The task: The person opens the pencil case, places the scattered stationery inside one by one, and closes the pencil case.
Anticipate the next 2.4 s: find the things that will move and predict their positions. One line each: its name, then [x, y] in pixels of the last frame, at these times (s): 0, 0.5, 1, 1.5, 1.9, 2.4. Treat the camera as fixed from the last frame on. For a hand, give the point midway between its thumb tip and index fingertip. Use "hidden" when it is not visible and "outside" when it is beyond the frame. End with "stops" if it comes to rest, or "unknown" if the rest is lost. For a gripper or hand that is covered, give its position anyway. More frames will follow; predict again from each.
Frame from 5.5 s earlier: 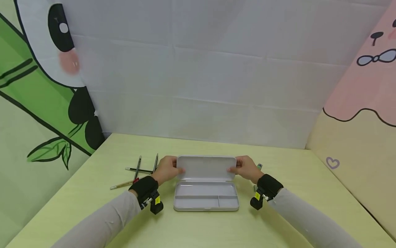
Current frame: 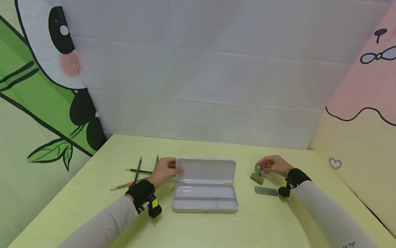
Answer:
green eraser with blue end: [258, 170] [262, 167] [269, 160] [267, 154] [257, 155] [246, 155]
right hand: [253, 169] [257, 166] [264, 160] [261, 155] [251, 155] [239, 156]

